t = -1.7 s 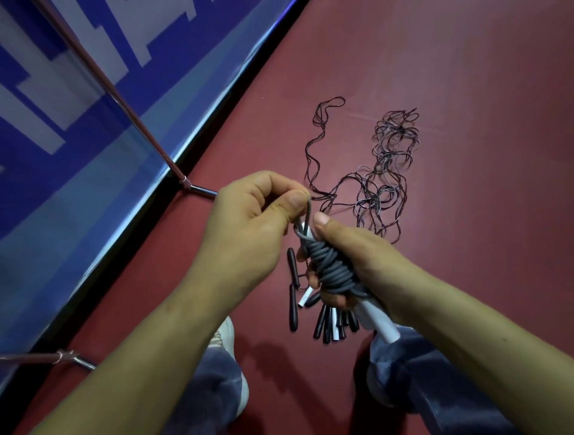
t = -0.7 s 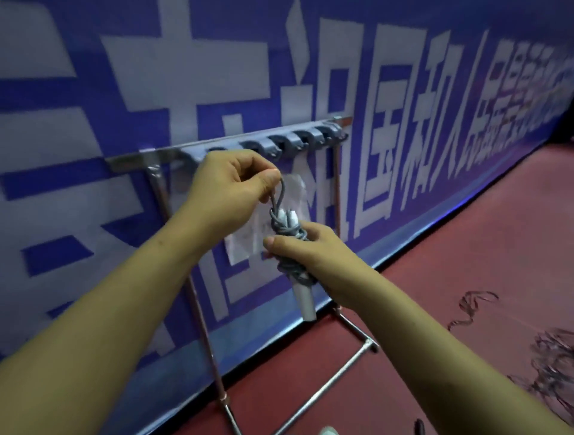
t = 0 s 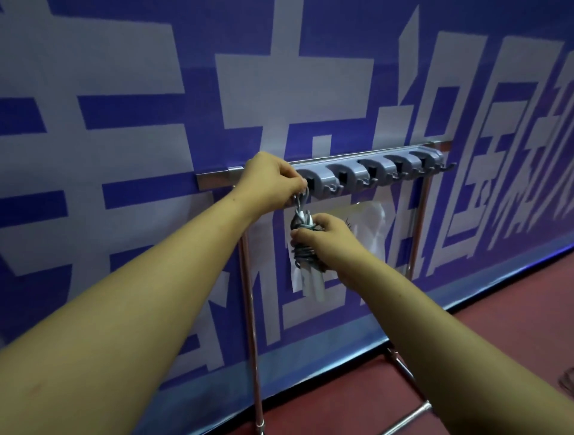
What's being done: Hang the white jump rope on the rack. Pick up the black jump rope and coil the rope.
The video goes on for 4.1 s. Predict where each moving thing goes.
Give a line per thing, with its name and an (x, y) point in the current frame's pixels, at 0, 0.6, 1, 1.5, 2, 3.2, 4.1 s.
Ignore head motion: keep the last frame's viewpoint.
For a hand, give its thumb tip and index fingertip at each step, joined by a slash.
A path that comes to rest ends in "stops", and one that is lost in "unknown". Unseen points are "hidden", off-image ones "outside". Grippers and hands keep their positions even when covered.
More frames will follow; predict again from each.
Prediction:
white-handled jump rope with gray cord: (308, 251) (298, 247) (323, 265) hidden hidden hidden hidden
left hand: (302, 181)/(304, 188) (332, 185)/(333, 198) (503, 346)/(490, 359) outside outside outside outside
right hand: (294, 233)/(296, 230) (325, 259)/(328, 252) (516, 413)/(515, 416) outside outside outside outside

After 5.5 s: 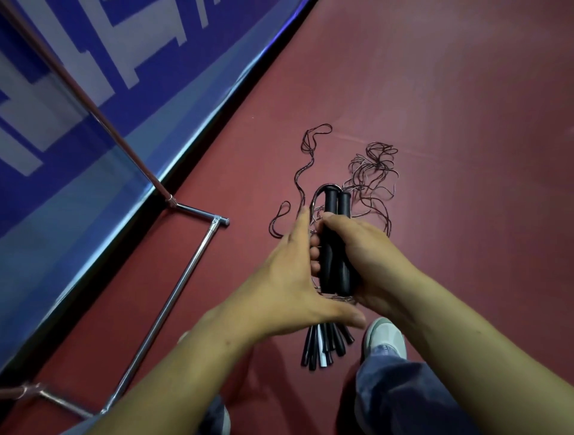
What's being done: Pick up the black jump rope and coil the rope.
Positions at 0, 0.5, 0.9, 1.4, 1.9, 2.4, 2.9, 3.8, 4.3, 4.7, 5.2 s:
black jump rope: (335, 242) (334, 238) (328, 232) (330, 226) (332, 229) (326, 230) (358, 207) (276, 317) (316, 233) (317, 254) (313, 265)
left hand: (366, 321)/(311, 202) (357, 292)/(315, 201) (339, 272)/(317, 205) (335, 279)/(303, 245) (329, 278)/(299, 274) (323, 275)/(292, 283) (311, 294)/(282, 306) (264, 278)/(260, 276) (292, 278)/(302, 299) (304, 291)/(282, 303) (295, 274)/(294, 274)
right hand: (316, 215)/(311, 226) (308, 213)/(302, 217) (307, 219)/(298, 217) (309, 212)/(305, 205) (316, 205)/(308, 206) (303, 215)/(303, 212) (338, 199)/(339, 197) (279, 346)/(285, 331) (303, 265)/(307, 248) (326, 272)/(325, 261) (299, 283)/(307, 274)

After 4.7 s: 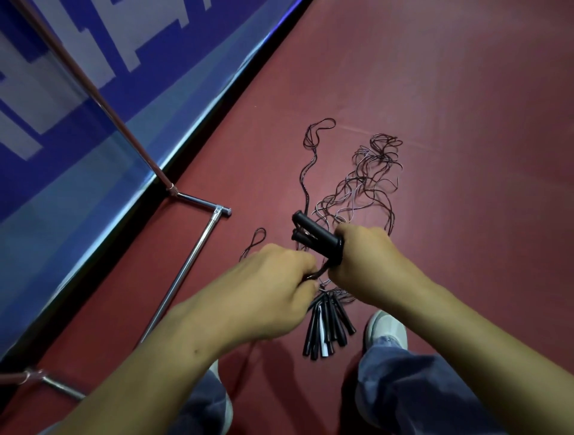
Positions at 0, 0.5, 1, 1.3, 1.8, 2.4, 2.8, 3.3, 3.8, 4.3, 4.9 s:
black jump rope: (326, 242) (324, 254) (326, 231) (321, 238) (313, 252) (306, 308) (320, 235) (326, 297) (329, 229) (327, 294) (345, 216)
left hand: (315, 280)/(293, 291) (307, 261)/(305, 262) (321, 279)/(298, 289) (322, 292)/(303, 301) (277, 260)/(271, 274) (308, 292)/(302, 284) (299, 254)/(292, 282) (314, 273)/(307, 266) (290, 251)/(293, 278) (312, 285)/(314, 276) (305, 250)/(305, 277)
right hand: (335, 261)/(334, 250) (307, 272)/(317, 262) (326, 254)/(327, 243) (328, 284)/(325, 278) (299, 283)/(316, 280) (317, 313)/(307, 299) (304, 264)/(311, 244) (342, 294)/(329, 285) (310, 257)/(316, 223) (341, 303)/(327, 298) (335, 241)/(330, 198)

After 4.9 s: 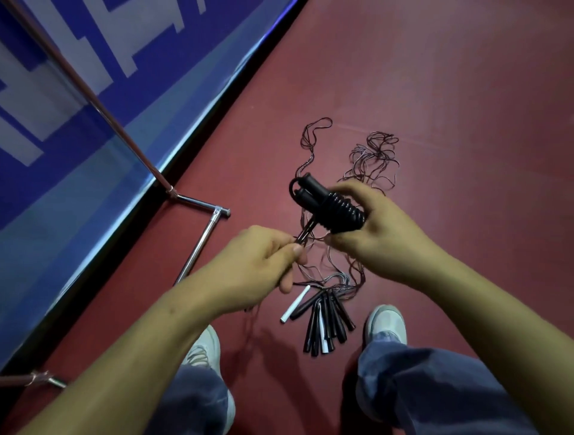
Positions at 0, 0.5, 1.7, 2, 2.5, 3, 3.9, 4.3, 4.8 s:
black jump rope: (336, 212) (306, 316) (285, 315) (293, 255) (324, 262) (290, 277) (302, 293) (305, 251) (310, 245)
left hand: (298, 245)/(299, 271) (302, 287)/(292, 278) (290, 306)/(278, 280) (274, 259)/(266, 264) (311, 275)/(294, 287) (294, 254)/(272, 270) (287, 258)/(283, 257) (268, 245)/(264, 271) (288, 239)/(292, 243)
right hand: (328, 237)/(322, 195) (321, 329)/(301, 329) (301, 325)/(298, 309) (288, 288)/(292, 241) (341, 271)/(335, 253) (293, 302)/(302, 267) (308, 308)/(302, 286) (299, 289)/(286, 241) (296, 276)/(292, 225)

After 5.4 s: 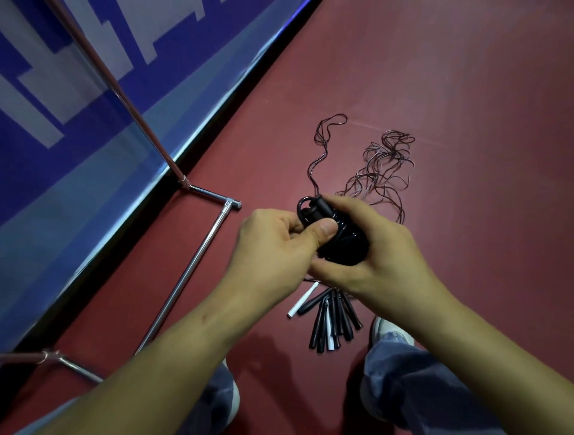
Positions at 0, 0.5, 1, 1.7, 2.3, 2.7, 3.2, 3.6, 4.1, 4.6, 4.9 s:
black jump rope: (342, 239) (342, 235) (347, 250) (325, 288) (345, 261) (343, 258) (352, 248) (351, 246) (354, 251) stops
left hand: (328, 219)/(310, 250) (302, 233)/(325, 226) (324, 254)/(327, 234) (307, 262)/(323, 251) (276, 186)/(289, 193) (281, 190)/(309, 195) (317, 200)/(309, 153) (295, 190)/(290, 147) (300, 203)/(309, 208) (311, 199)/(323, 210) (312, 205)/(317, 219)
right hand: (304, 264)/(316, 195) (309, 253)/(321, 224) (317, 256)/(320, 248) (290, 321)/(296, 295) (310, 226)/(310, 230) (315, 219)/(314, 231) (340, 186)/(313, 219) (342, 189)/(311, 217) (341, 194)/(305, 217) (343, 189)/(306, 217) (341, 199)/(306, 226)

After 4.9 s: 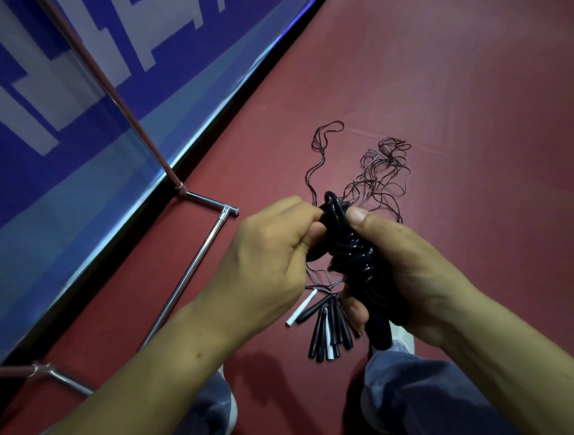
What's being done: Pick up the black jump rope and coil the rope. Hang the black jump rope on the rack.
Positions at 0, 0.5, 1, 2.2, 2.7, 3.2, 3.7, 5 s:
black jump rope: (362, 267) (353, 271) (356, 273) (352, 286) (347, 291) (301, 251) hidden hidden
left hand: (315, 216)/(320, 230) (316, 224)/(313, 240) (315, 231)/(334, 194) (326, 215)/(334, 229) (306, 187)/(318, 202) (281, 68)/(292, 88) unknown
right hand: (346, 211)/(309, 238) (337, 223)/(313, 241) (328, 258)/(314, 249) (311, 288)/(327, 274) (305, 286)/(312, 279) (260, 266)/(251, 219) unknown

